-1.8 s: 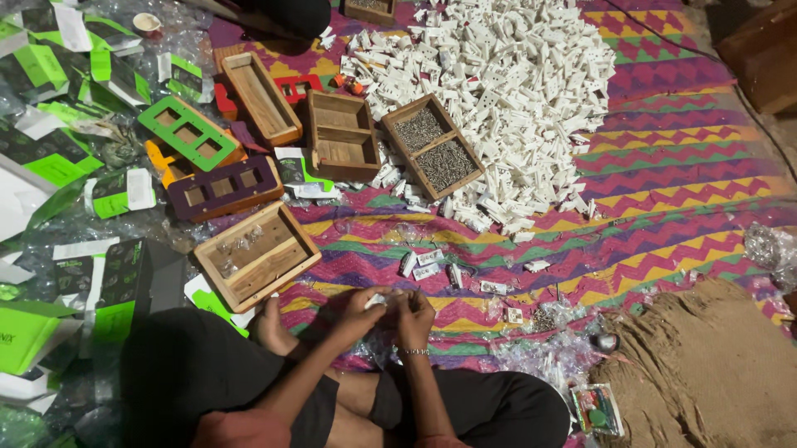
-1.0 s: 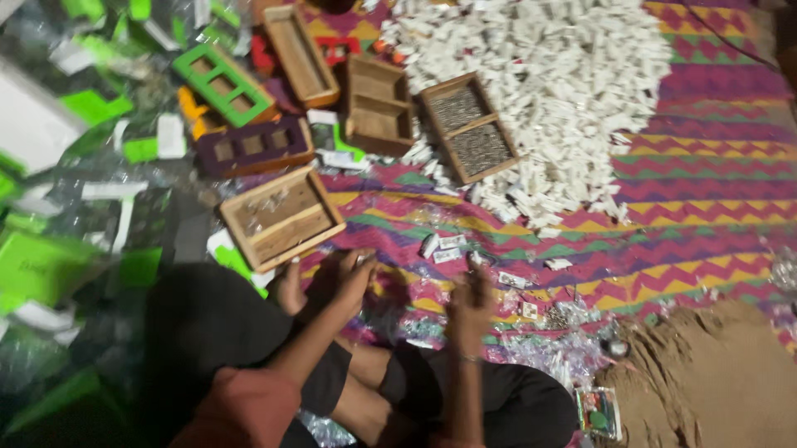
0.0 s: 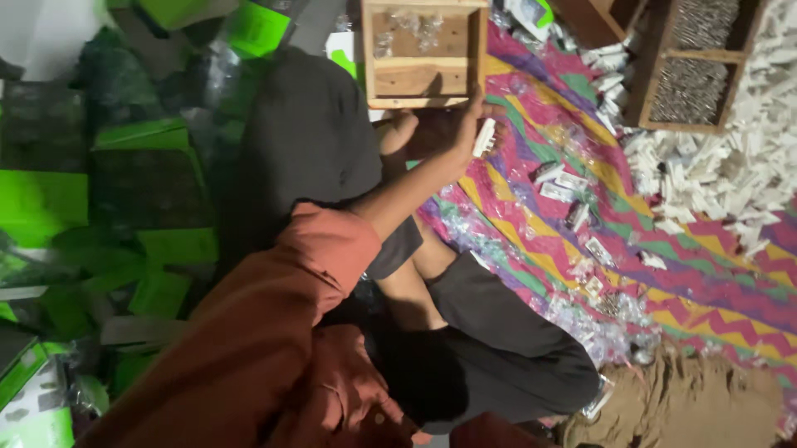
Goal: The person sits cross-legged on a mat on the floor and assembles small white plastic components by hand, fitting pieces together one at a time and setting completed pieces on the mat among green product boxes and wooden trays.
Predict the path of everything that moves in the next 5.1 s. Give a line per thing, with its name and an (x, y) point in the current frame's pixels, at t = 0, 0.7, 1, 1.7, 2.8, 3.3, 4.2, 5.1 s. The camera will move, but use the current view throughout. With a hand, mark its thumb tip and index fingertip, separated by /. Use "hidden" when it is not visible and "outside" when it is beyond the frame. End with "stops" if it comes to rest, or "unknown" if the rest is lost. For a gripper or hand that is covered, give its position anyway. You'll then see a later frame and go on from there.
white plastic switch: (483, 137) (493, 218) hidden hidden hidden hidden hidden hidden
white plastic switch: (558, 193) (558, 193) (558, 193) (546, 196) (490, 172) (482, 170) (483, 177) (482, 163)
left hand: (478, 76)/(510, 107) (518, 180)/(513, 183) (511, 176)/(503, 187) (509, 177)/(506, 177) (505, 162)/(505, 170) (499, 151)/(500, 162) (495, 157)/(497, 170) (497, 160)/(497, 157)
right hand: (709, 415)/(755, 413) (485, 229)/(495, 212) (643, 220)/(688, 223) (539, 186)/(546, 188) (494, 192)/(495, 187) (489, 198)/(492, 188) (491, 194)/(497, 186) (505, 191)/(504, 181)

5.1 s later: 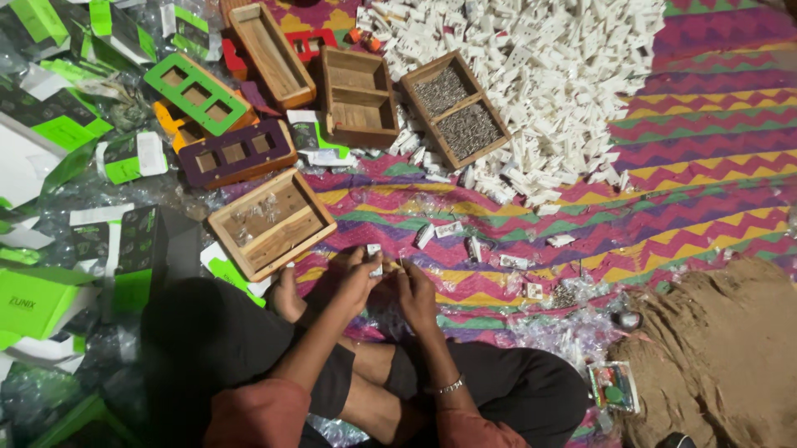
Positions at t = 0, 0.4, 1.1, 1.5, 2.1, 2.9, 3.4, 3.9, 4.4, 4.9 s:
white plastic switch: (375, 260) (376, 264) (383, 267) (381, 268) (387, 271) (387, 275) (393, 275) (395, 273) (401, 266) (392, 267)
left hand: (382, 251)/(383, 248) (371, 246)/(385, 250) (383, 253)/(392, 265) (378, 252)/(395, 259) (391, 262)/(393, 266) (386, 265)/(385, 272) (395, 262)/(395, 262) (394, 262)/(389, 267) (405, 271)/(391, 272) (400, 252)/(398, 260)
right hand: (400, 270)/(396, 263) (391, 277)/(392, 274) (393, 292)/(394, 286) (390, 280)/(395, 272) (396, 279)/(397, 270) (398, 275)/(397, 276) (399, 267)/(401, 267) (400, 262)/(396, 268) (408, 258)/(401, 263) (396, 262)/(390, 258)

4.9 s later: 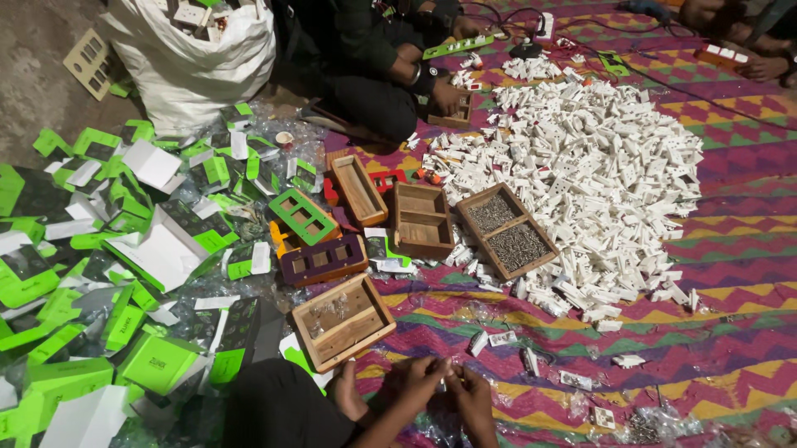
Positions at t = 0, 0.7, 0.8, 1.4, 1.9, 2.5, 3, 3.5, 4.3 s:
left hand: (453, 360)/(451, 368) (446, 371)/(439, 372) (446, 371)/(438, 374) (446, 378)/(437, 385) (427, 353)/(431, 356) (433, 359)/(432, 356) (449, 370)/(442, 368) (451, 378)/(443, 364) (441, 370)/(445, 379)
right hand: (450, 372)/(444, 367) (443, 377)/(446, 368) (443, 376)/(446, 368) (447, 387)/(449, 381) (459, 378)/(452, 372) (444, 390)/(444, 376) (445, 389)/(445, 384) (449, 383)/(447, 382) (446, 376)/(447, 375)

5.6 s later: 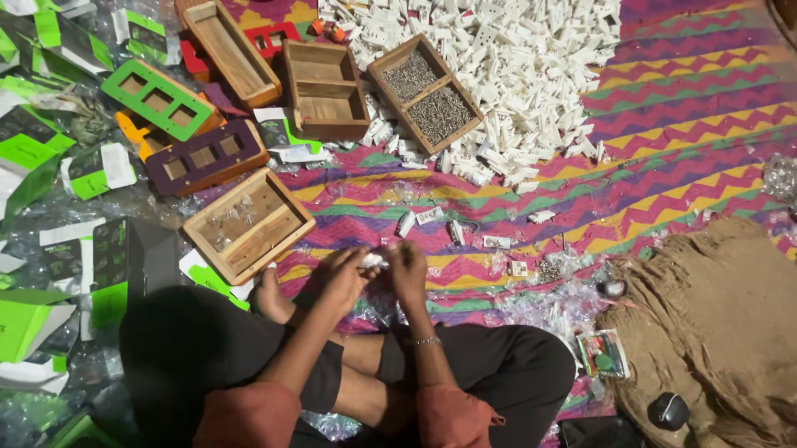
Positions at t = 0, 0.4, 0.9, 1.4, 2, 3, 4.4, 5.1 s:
white plastic switch: (372, 261) (366, 255) (375, 258) (372, 257) (382, 253) (379, 256) (390, 286) hidden
left hand: (364, 248)/(371, 246) (359, 242)/(361, 239) (368, 243)/(372, 252) (364, 240)/(369, 260) (377, 245)/(373, 261) (375, 249)/(380, 258) (388, 268)/(392, 256) (389, 266)/(385, 257)
right hand: (391, 244)/(393, 249) (370, 263)/(371, 258) (373, 269)/(373, 257) (374, 270)/(374, 259) (388, 255)/(390, 249) (377, 264)/(384, 268) (388, 298)/(394, 298) (433, 239)/(445, 226)

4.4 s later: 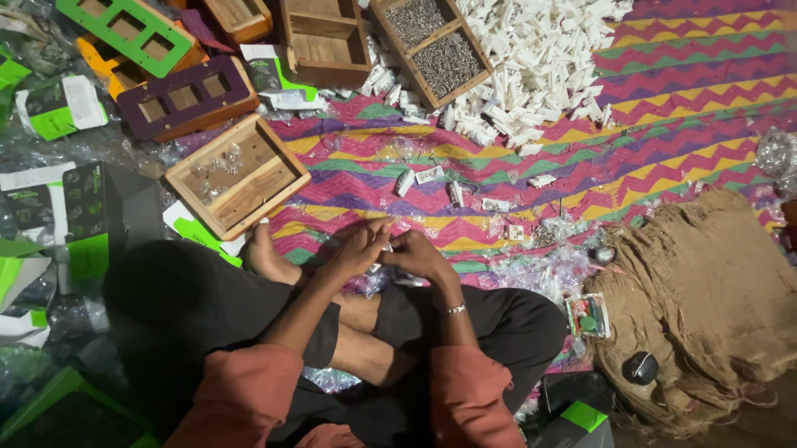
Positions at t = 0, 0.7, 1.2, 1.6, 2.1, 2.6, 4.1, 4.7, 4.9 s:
white plastic switch: (456, 193) (443, 195) (359, 208) (367, 214) (366, 210) (367, 214) (370, 216) (365, 229) (370, 234)
left hand: (388, 227)/(390, 215) (387, 225)/(383, 215) (348, 194)/(367, 202) (363, 203)/(375, 207) (372, 207)/(375, 213) (360, 202)/(369, 210) (376, 215)/(373, 215) (362, 211)/(365, 209) (374, 218)/(371, 214)
right hand: (385, 257)/(391, 257) (433, 199)/(445, 186) (387, 228)/(389, 208) (380, 233)/(375, 212) (379, 244)/(376, 217) (369, 227)/(374, 219) (383, 220)/(387, 219) (380, 220)/(373, 219) (387, 217)/(381, 220)

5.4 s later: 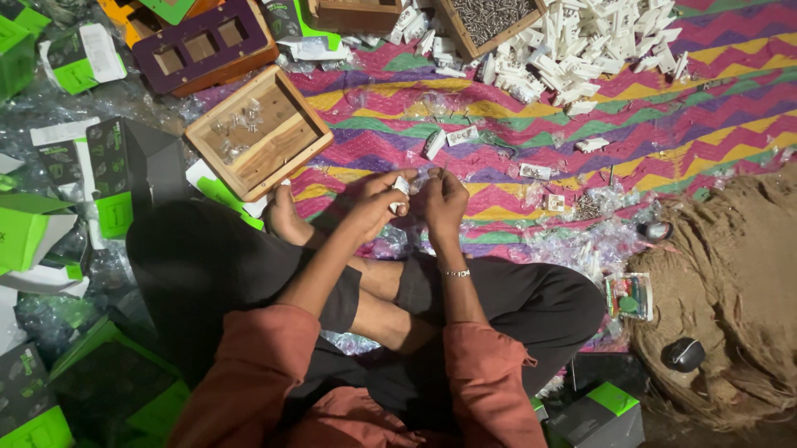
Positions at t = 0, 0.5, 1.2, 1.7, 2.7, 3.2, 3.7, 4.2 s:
white plastic switch: (400, 190) (400, 188) (393, 180) (402, 185) (398, 188) (395, 187) (392, 185) (419, 231)
left hand: (405, 196)/(415, 176) (412, 193)/(415, 185) (400, 182)/(407, 169) (415, 189)/(420, 181) (400, 168)/(406, 179) (399, 164)/(401, 183) (380, 154)/(372, 167) (388, 171)/(382, 187)
right hand: (433, 175)/(428, 172) (436, 171)/(431, 171) (405, 176)/(406, 174) (419, 171)/(416, 178) (403, 190)/(401, 187) (394, 143)/(384, 146) (386, 195)/(384, 172) (423, 213)/(433, 216)

